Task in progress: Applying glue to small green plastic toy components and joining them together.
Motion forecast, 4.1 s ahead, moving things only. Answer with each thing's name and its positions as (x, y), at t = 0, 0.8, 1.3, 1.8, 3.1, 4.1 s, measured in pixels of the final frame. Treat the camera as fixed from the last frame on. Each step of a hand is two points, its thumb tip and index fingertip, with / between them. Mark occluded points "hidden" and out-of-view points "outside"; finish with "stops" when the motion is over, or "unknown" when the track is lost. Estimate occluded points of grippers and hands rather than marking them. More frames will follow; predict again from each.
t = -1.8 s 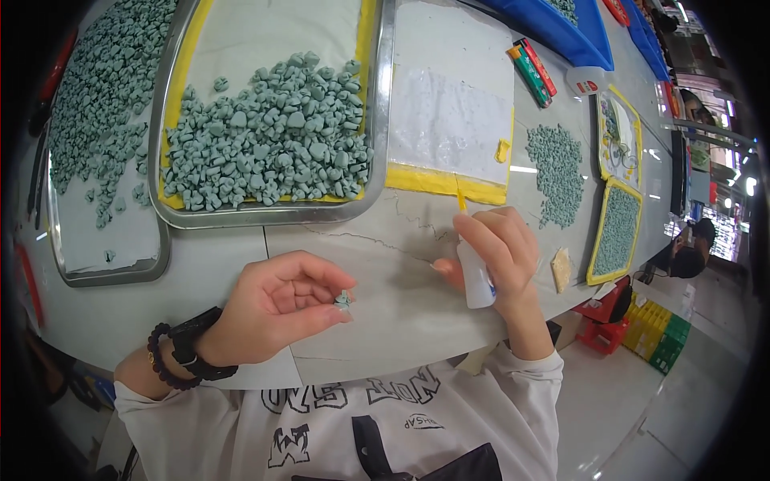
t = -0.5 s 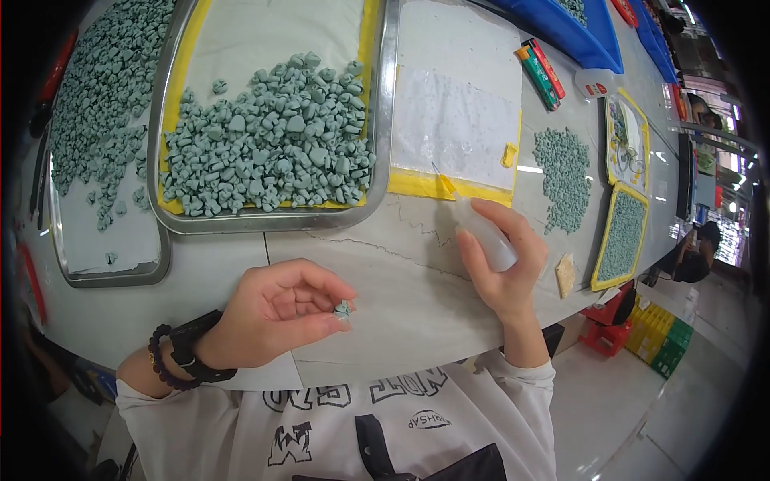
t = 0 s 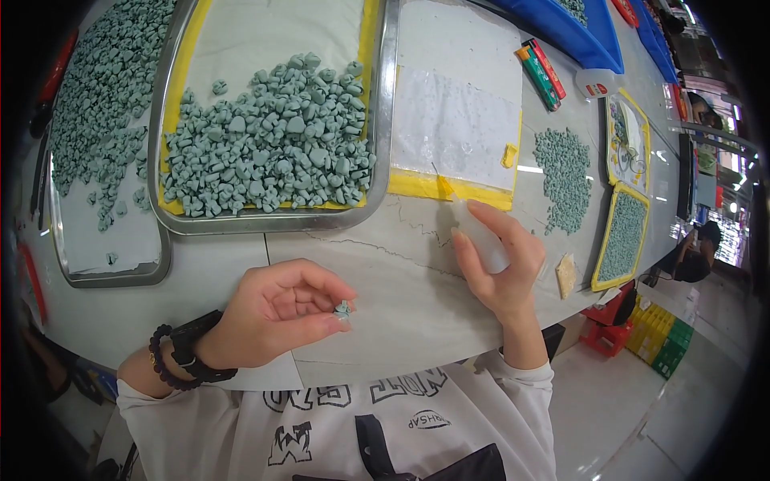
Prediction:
glue bottle with yellow nozzle: (482, 240) (452, 244) (452, 244) (452, 244) (452, 244) (456, 253)
green plastic toy component: (341, 309) (340, 306) (339, 309) (352, 321) (350, 318) (346, 314)
tiny green plastic piece: hidden hidden (532, 243) hidden hidden (353, 274)
right hand: (460, 235)/(472, 208) (452, 262)/(461, 232) (536, 253)/(542, 249) (389, 303)/(374, 303) (387, 305)/(383, 290) (433, 285)/(430, 217)

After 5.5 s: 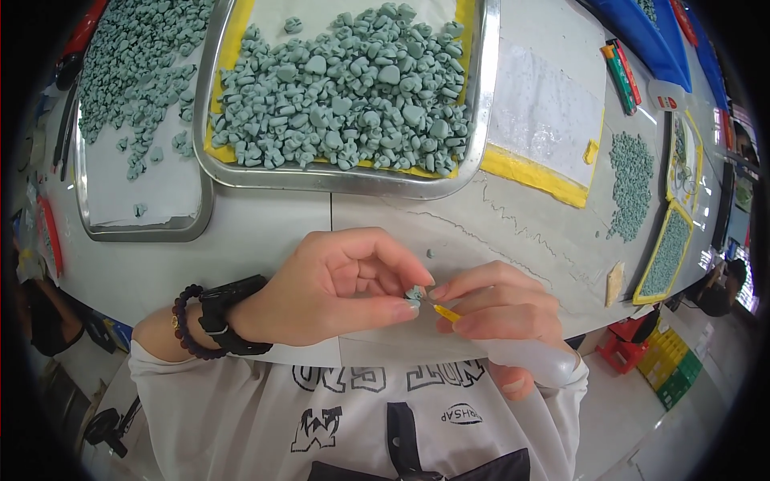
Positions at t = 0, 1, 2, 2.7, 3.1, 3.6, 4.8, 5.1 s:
glue bottle with yellow nozzle: (523, 355) (523, 354) (522, 228) stops
green plastic toy component: hidden hidden (413, 290) (417, 298) (415, 295) (416, 299) (405, 289) (156, 121)
tiny green plastic piece: (430, 253) (430, 253) hidden (426, 308) hidden hidden hidden hidden
right hand: (501, 382)/(461, 324) (492, 385)/(460, 327) (456, 274)/(454, 259) (446, 313)/(446, 310) (440, 305)/(436, 300) (437, 303)/(440, 297) (430, 293)/(425, 292) (429, 324)/(433, 321)

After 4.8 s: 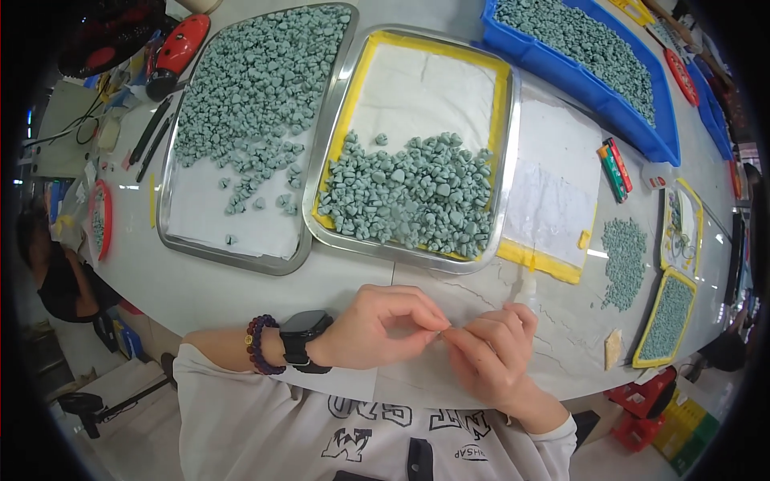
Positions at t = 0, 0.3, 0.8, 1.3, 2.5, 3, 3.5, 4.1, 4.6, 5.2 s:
glue bottle with yellow nozzle: (526, 295) (526, 295) (526, 295) (531, 343) (513, 368) (512, 372) (512, 346) (512, 323) (531, 288) (531, 288)
green plastic toy component: (440, 333) (287, 177) hidden hidden hidden hidden hidden hidden hidden hidden
green plastic toy component: (381, 139) (381, 139) (396, 148) (413, 159) hidden (447, 328) (446, 327) (433, 321) (441, 322) (449, 324)
left hand: (426, 340)/(441, 332) (286, 192)/(297, 176) (376, 123)/(391, 112) (402, 176)/(417, 160) unknown
right hand: (457, 341)/(455, 336) (454, 360)/(460, 349) (505, 347)/(513, 289) (491, 358)/(518, 324) (496, 387)/(477, 350) (496, 394)/(476, 353) unknown

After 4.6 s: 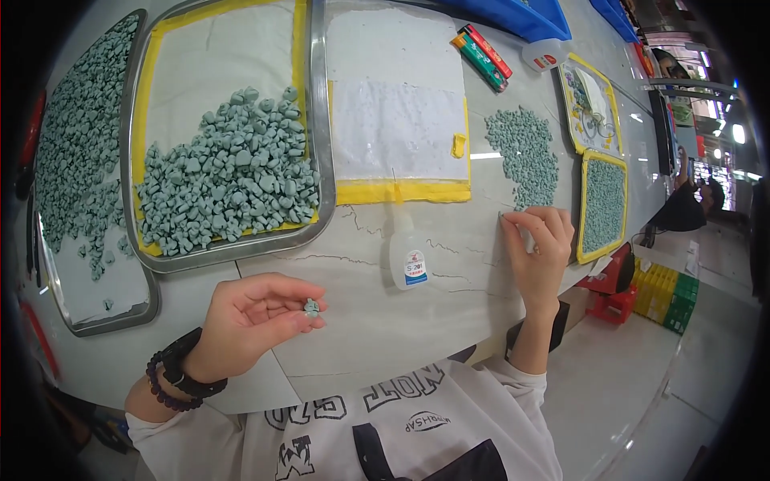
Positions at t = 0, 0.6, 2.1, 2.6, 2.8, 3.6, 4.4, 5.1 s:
glue bottle with yellow nozzle: (408, 253) (408, 253) (408, 253) (408, 253) (408, 253) (408, 253) (430, 319) (415, 352)
green plastic toy component: hidden hidden hidden hidden hidden hidden (296, 303) (311, 313)
right hand: (512, 225)/(515, 220) (353, 313)/(342, 311) (344, 316)/(333, 310) (344, 310)/(334, 306) (353, 339)/(345, 332) outside (384, 367)/(378, 298) (399, 389)/(350, 335)

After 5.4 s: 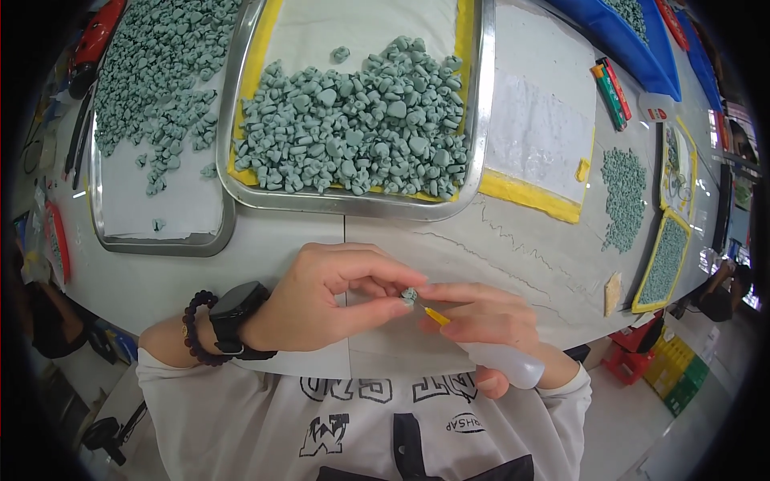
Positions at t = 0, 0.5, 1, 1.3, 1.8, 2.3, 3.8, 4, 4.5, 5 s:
glue bottle with yellow nozzle: (497, 356) (497, 354) (502, 356) (513, 367) (521, 264) stops
green plastic toy component: (409, 295) (408, 295) (408, 296) (410, 295) (389, 291) (399, 293) (401, 284) (402, 284) (406, 293) hidden
left hand: (391, 311)/(417, 280) (391, 313)/(419, 280) (390, 310)/(418, 281) (388, 312)/(415, 284) (376, 303)/(397, 277) (383, 305)/(407, 279) (389, 295)/(414, 276) (388, 294)/(412, 275) (386, 304)/(407, 286) (384, 298)/(407, 292)
right hand: (486, 379)/(449, 327) (479, 378)/(446, 324) (486, 380)/(452, 328) (476, 386)/(458, 331) (558, 273)/(564, 259) (604, 256)/(608, 257) (428, 296)/(423, 292) (428, 295)/(424, 289) (431, 299)/(427, 298) (425, 302)/(425, 298)

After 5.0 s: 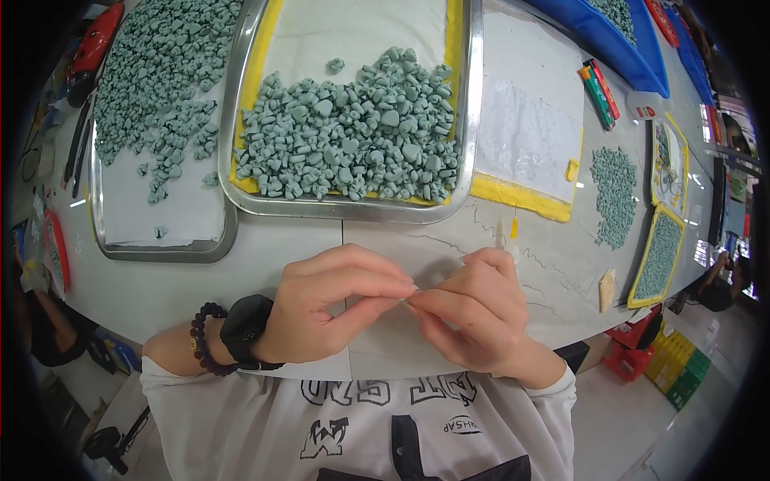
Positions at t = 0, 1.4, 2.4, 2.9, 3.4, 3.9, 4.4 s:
glue bottle with yellow nozzle: (510, 248) (510, 248) (574, 356) (519, 371) (511, 369) (500, 348) (498, 347)
green plastic toy component: (334, 66) (334, 66) (382, 206) (405, 274) (401, 277) (409, 285) (408, 285)
left hand: (382, 299)/(404, 292) (366, 301)/(395, 293) (323, 156)/(343, 144) (392, 283)/(415, 259) (390, 289)/(416, 260) (395, 303)/(419, 271) (394, 303)/(420, 270)
right hand: (422, 302)/(421, 297) (433, 302)/(437, 294) (504, 348)/(561, 309) (484, 419)/(480, 331) (489, 424)/(464, 329) (476, 372)/(448, 315) (469, 361)/(445, 313)

